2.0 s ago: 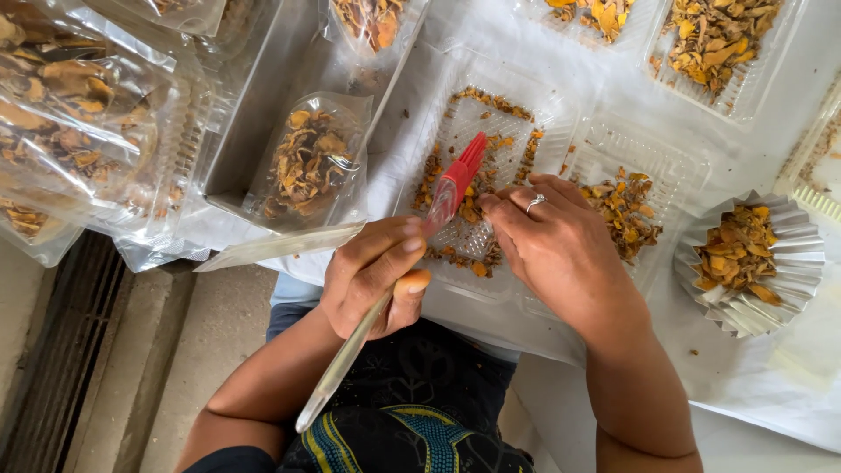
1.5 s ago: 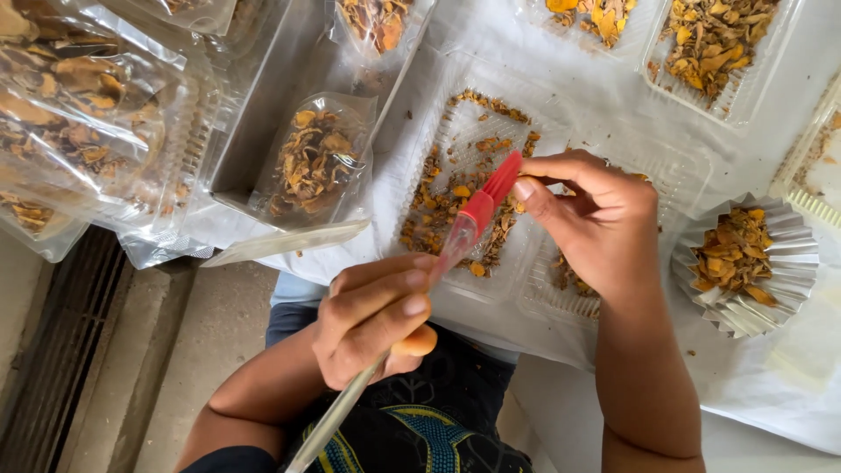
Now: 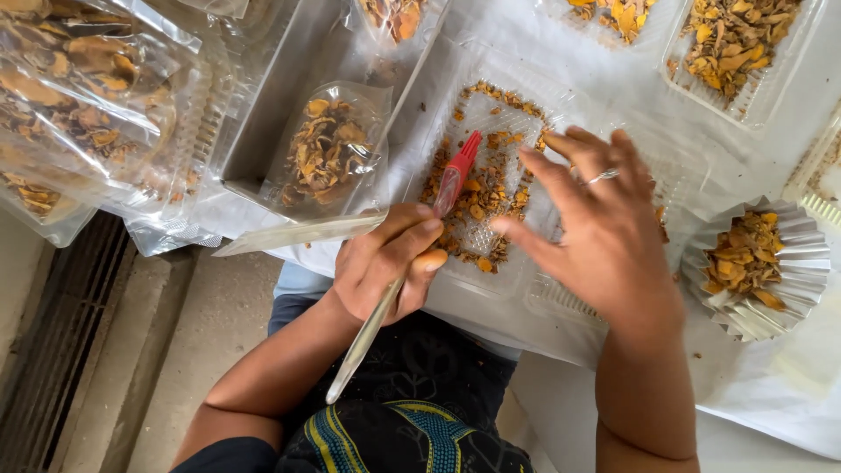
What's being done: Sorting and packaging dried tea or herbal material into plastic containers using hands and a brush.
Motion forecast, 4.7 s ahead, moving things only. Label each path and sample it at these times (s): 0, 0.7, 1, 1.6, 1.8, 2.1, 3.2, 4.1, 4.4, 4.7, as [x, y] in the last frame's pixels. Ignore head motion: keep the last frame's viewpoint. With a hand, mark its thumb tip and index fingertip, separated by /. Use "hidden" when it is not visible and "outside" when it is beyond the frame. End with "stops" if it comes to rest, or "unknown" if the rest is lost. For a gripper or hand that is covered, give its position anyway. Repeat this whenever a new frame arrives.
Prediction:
red silicone brush with clear handle: [410, 260] [397, 245] [402, 244] [406, 242] [405, 241] [410, 242] [421, 304] [408, 271] [419, 272] [502, 240]
pinch of dried orange herb pieces: hidden [477, 213] [481, 224] [489, 222] [490, 224] [494, 224] [551, 162] [628, 201] [597, 195] hidden
left hand: [434, 260]/[430, 226] [411, 266]/[412, 212] [419, 262]/[415, 205] [420, 263]/[413, 206] [424, 263]/[416, 201] [427, 261]/[420, 202] [438, 348]/[439, 294] [429, 274]/[436, 246] [439, 295]/[439, 252] [559, 224]/[545, 206]
right hand: [494, 226]/[527, 152] [475, 233]/[448, 225] [458, 242]/[480, 214] [483, 219]/[491, 210] [475, 255]/[489, 196] [475, 253]/[478, 206] [556, 171]/[549, 145] [630, 225]/[630, 206] [608, 203]/[619, 188] [558, 215]/[583, 200]

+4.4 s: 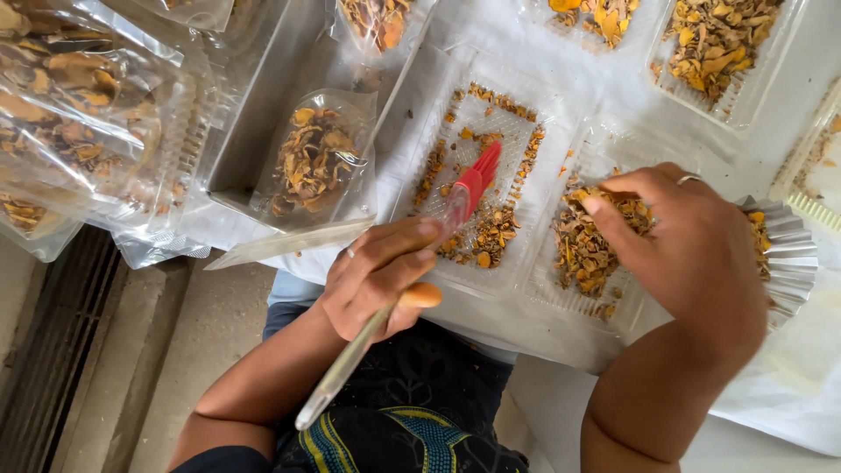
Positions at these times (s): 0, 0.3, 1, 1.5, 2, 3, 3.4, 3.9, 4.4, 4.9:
red silicone brush with clear handle: [407, 279] [489, 244] [554, 192] [528, 117] [571, 184] [522, 182] [523, 192] [515, 229] [540, 258] [526, 243]
left hand: [428, 300]/[427, 258] [544, 228]/[530, 211] [599, 204]/[547, 190] [594, 108]/[525, 120] [626, 181]/[579, 165] [558, 155]/[533, 165] [555, 167]/[530, 173] [527, 221]/[529, 227] [559, 219]/[557, 228] [536, 216]/[523, 222]
right hand: [596, 205]/[607, 189] [547, 218]/[572, 202] [555, 220]/[563, 200] [548, 218]/[574, 202] [553, 223]/[576, 203] [547, 221]/[569, 198] [546, 223]/[573, 198] [547, 224]/[574, 198] [552, 221]/[575, 204] [546, 225]/[569, 198]

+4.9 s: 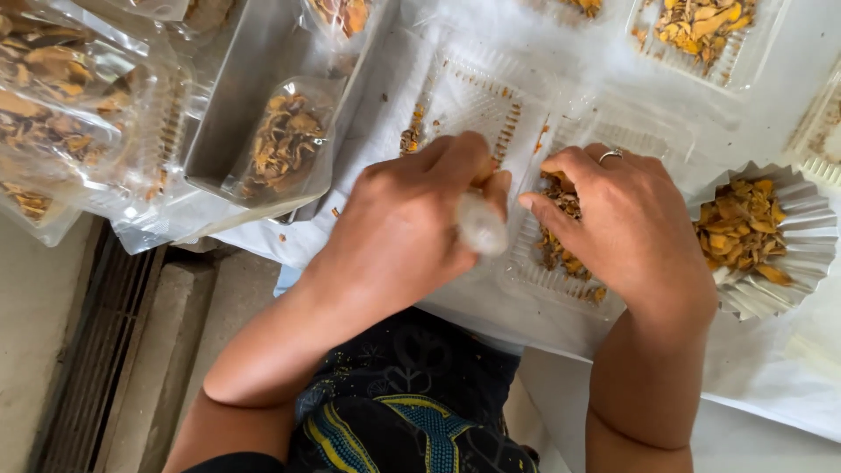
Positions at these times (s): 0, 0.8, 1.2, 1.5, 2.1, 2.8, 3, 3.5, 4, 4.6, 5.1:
red silicone brush with clear handle: [481, 208] [438, 242] [430, 256] [432, 270] [377, 270] [368, 229] [369, 225] [363, 241] [356, 249] [378, 267] [354, 268]
pinch of dried orange herb pieces: hidden hidden hidden hidden [457, 189] [449, 197] [447, 199] [455, 221] [457, 213] [516, 138] [530, 138]
left hand: [490, 180]/[474, 186] [472, 222]/[443, 216] [466, 230]/[434, 215] [470, 241]/[444, 218] [415, 266]/[402, 227] [391, 231]/[401, 186] [391, 220]/[402, 180] [385, 245]/[395, 200] [374, 256]/[385, 211] [377, 289]/[400, 250] [348, 297]/[376, 262]
right hand: [527, 200]/[551, 171] [527, 200]/[552, 169] [525, 201]/[551, 172] [532, 183]/[558, 163] [445, 217]/[451, 154] [437, 215]/[430, 201] [443, 225]/[462, 219] [478, 240]/[463, 221] [486, 213]/[489, 238] [534, 145]/[531, 123] [547, 141]/[540, 118]

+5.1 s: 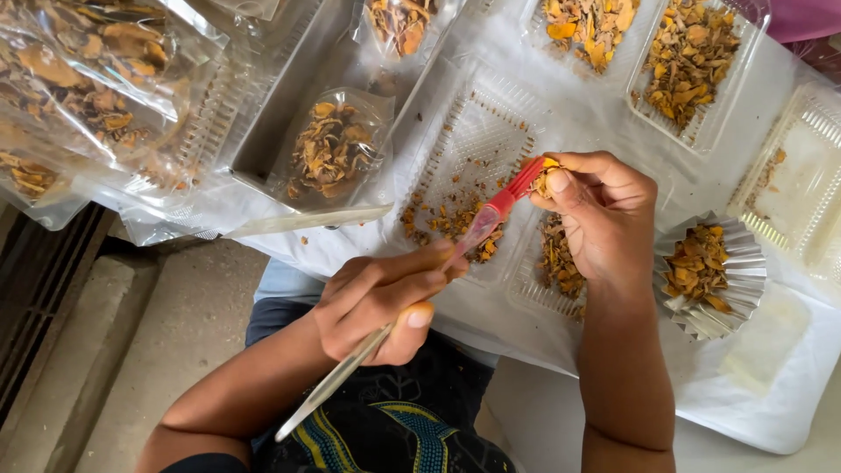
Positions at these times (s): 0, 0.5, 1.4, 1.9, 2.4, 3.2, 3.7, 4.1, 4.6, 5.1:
red silicone brush with clear handle: [423, 289] [414, 267] [451, 283] [473, 270] [479, 257] [495, 296] [504, 290] [519, 267] [485, 283] [506, 277]
pinch of dried orange herb pieces: [545, 179] [600, 204] hidden hidden hidden hidden hidden hidden hidden hidden
left hand: [421, 316]/[441, 284] [431, 263]/[439, 240] [481, 281]/[479, 256] [508, 277]/[496, 270] [517, 270]/[493, 245] [458, 281]/[479, 273] [464, 279]/[479, 285] [484, 268]/[521, 248] [443, 251]/[468, 268] [496, 249]/[510, 253]
right hand: [562, 184]/[556, 163] [608, 224]/[600, 203] [541, 210]/[532, 194] [537, 216]/[528, 203] [534, 218]/[526, 202] [534, 220]/[524, 201] [533, 220]/[523, 201] [534, 224]/[530, 220] [527, 226]/[529, 229] [530, 231]/[524, 225]

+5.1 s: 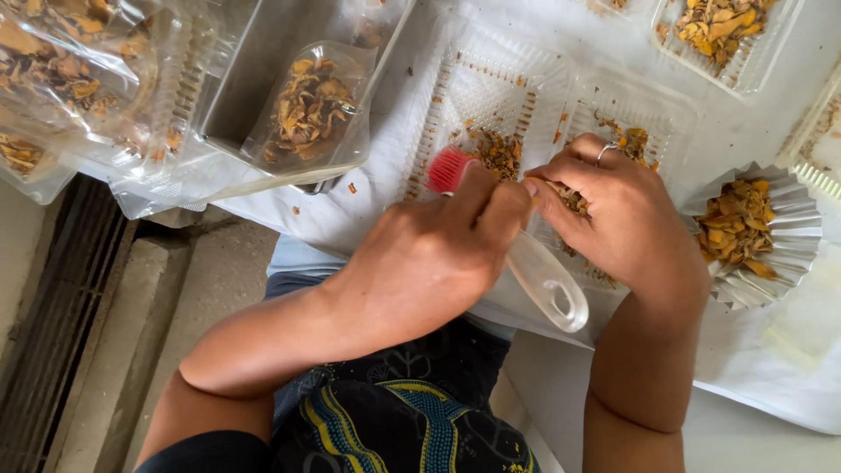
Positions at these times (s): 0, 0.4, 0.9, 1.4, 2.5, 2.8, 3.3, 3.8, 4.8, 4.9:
red silicone brush with clear handle: [502, 234] [432, 281] [396, 280] [389, 281] [396, 287] [382, 292] [455, 269] [444, 266] [478, 242] [506, 216]
pinch of dried orange herb pieces: [497, 152] [497, 152] [464, 155] [472, 165] [534, 165] [565, 162] [610, 189] hidden hidden hidden
left hand: [491, 204]/[505, 207] [457, 244]/[448, 240] [423, 236]/[406, 252] [429, 241]/[403, 241] [413, 324]/[397, 295] [417, 277]/[410, 264] [498, 259]/[478, 253] [487, 259]/[464, 252] [519, 217]/[532, 207] [543, 208]/[524, 201]
right hand: [539, 189]/[533, 183] [480, 228]/[504, 125] [471, 164]/[473, 160] [515, 200]/[473, 159] [531, 173]/[531, 152] [570, 169]/[567, 143] [634, 190]/[636, 185] [570, 169]/[540, 140] [571, 159]/[539, 142] [571, 158]/[540, 140]

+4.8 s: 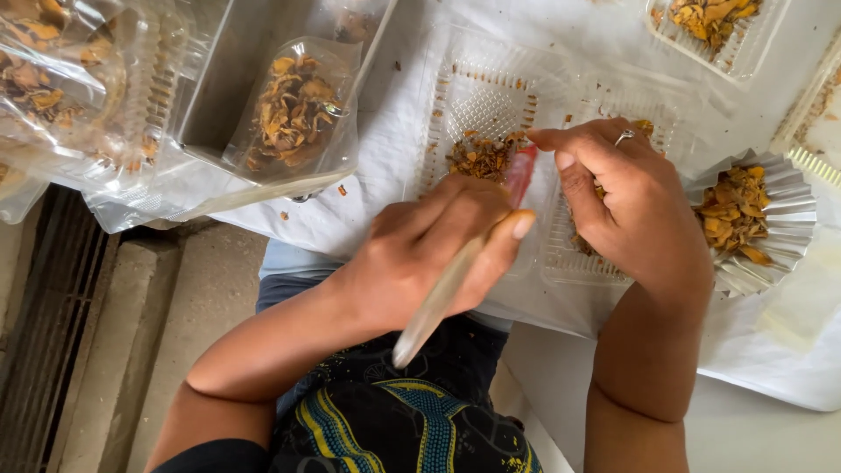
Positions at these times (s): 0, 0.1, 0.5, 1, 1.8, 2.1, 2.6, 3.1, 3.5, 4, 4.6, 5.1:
red silicone brush with clear handle: [473, 247] [501, 219] [481, 235] [365, 295] [326, 307] [334, 306] [350, 297] [398, 288] [404, 298] [365, 275] [424, 245] [450, 172]
pinch of dried orange herb pieces: hidden hidden [484, 146] [478, 158] [472, 165] [469, 162] [453, 211] [541, 183] [545, 191] [592, 193] hidden hidden
left hand: [514, 220]/[528, 211] [539, 210]/[519, 202] [522, 210]/[497, 214] [401, 271]/[390, 258] [370, 268]/[368, 267] [368, 271]/[365, 264] [385, 277]/[371, 263] [417, 284]/[418, 287] [410, 323]/[403, 301] [387, 266]/[382, 253] [444, 263]/[450, 238] [473, 235]/[479, 169]
right hand: [565, 155]/[531, 138] [565, 155]/[533, 136] [574, 149]/[546, 125] [464, 195]/[481, 119] [473, 190]/[470, 127] [504, 199]/[462, 161] [484, 247]/[452, 219] [543, 192]/[529, 171] [548, 195]/[534, 167] [609, 217]/[592, 186] [550, 274]/[564, 271] [500, 265]/[520, 250]

